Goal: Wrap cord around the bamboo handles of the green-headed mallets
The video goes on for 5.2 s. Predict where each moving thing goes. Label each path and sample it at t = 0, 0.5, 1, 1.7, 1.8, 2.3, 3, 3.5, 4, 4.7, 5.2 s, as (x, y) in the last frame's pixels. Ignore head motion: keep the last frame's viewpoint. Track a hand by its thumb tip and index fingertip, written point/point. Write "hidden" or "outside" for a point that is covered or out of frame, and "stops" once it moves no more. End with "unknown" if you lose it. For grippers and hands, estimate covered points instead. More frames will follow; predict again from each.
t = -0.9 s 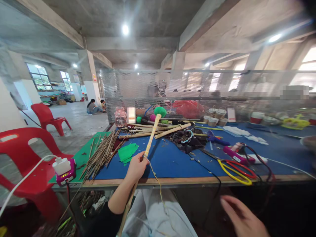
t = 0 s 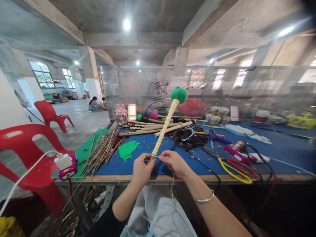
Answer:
green-headed bamboo mallet: (155, 152) (155, 153) (152, 154) (149, 153) (150, 153) (154, 153) (148, 146) stops
left hand: (156, 159)/(154, 159) (155, 157)/(157, 164) (152, 159)/(152, 161) (153, 160)/(149, 156) (153, 160)/(149, 157) (157, 164)/(153, 160) (152, 150)/(150, 152) (154, 152)/(150, 154) (155, 153)/(151, 150) (154, 152)/(152, 153) (154, 152)/(150, 153)
right hand: (158, 157)/(162, 159) (154, 157)/(153, 156) (153, 157)/(155, 158) (152, 157)/(155, 158) (153, 157)/(156, 158) (152, 157)/(153, 156) (149, 148)/(147, 146) (150, 149)/(150, 149) stops

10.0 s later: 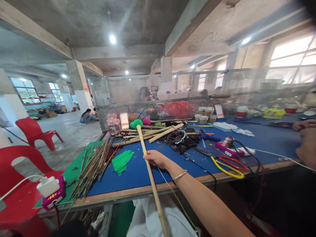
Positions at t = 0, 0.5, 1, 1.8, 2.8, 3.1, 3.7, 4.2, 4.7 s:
right hand: (143, 157)/(147, 159) (144, 156)/(148, 156) (145, 153)/(148, 154) (147, 154)/(144, 152) (147, 156)/(145, 154) (146, 155)/(146, 155) stops

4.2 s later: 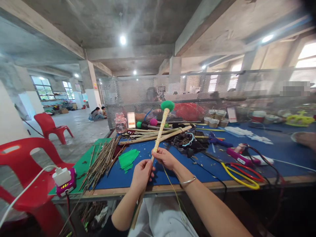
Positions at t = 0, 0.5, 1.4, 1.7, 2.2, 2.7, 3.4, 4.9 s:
green-headed bamboo mallet: (155, 151) (154, 151) (155, 152) (155, 141) (147, 146) (158, 149) (154, 146) (152, 148)
pale yellow cord: (171, 184) (171, 185) (171, 184) (171, 182) (158, 177) (163, 179) (166, 181) (166, 184)
left hand: (153, 160)/(153, 163) (154, 159)/(155, 163) (156, 161)/(151, 156) (138, 155)/(140, 157) (195, 196)/(198, 183) (185, 216)/(185, 199) (159, 152)/(153, 154) (156, 151)/(155, 157)
right hand: (153, 153)/(154, 154) (153, 153)/(155, 154) (151, 157)/(154, 156) (152, 142)/(157, 144) (145, 143)/(151, 146) (155, 151)/(161, 153) (150, 146)/(155, 148) (150, 147)/(151, 150)

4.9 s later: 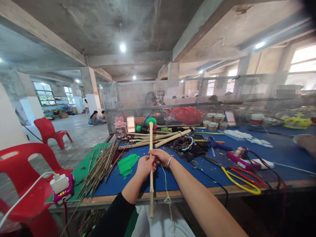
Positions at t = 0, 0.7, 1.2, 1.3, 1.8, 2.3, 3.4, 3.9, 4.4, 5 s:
left hand: (155, 156)/(155, 162) (153, 155)/(155, 161) (153, 159)/(153, 163) (152, 159)/(153, 163) (152, 159)/(153, 163) (151, 157)/(155, 160) (155, 158)/(151, 157) (154, 159)/(147, 155) (153, 158)/(146, 156) (145, 161)/(138, 155)
right hand: (149, 151)/(150, 155) (151, 152)/(151, 154) (150, 155)/(151, 156) (150, 155)/(151, 156) (151, 152)/(154, 154) (149, 152)/(150, 156) (148, 155)/(152, 157) (148, 156)/(153, 158) (149, 157)/(152, 158) (150, 158)/(154, 158)

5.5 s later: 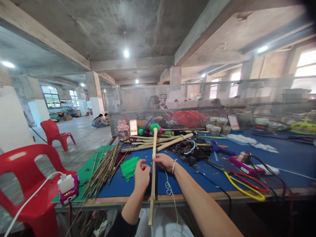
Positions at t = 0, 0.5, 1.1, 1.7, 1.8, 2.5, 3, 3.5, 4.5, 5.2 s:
left hand: (149, 167)/(146, 161) (156, 165)/(155, 169) (156, 164)/(156, 168) (156, 165)/(155, 168) (157, 166)/(154, 166) (156, 164)/(143, 159) (156, 164)/(144, 159) (152, 163)/(146, 161) (155, 163)/(149, 160) (155, 163)/(145, 158)

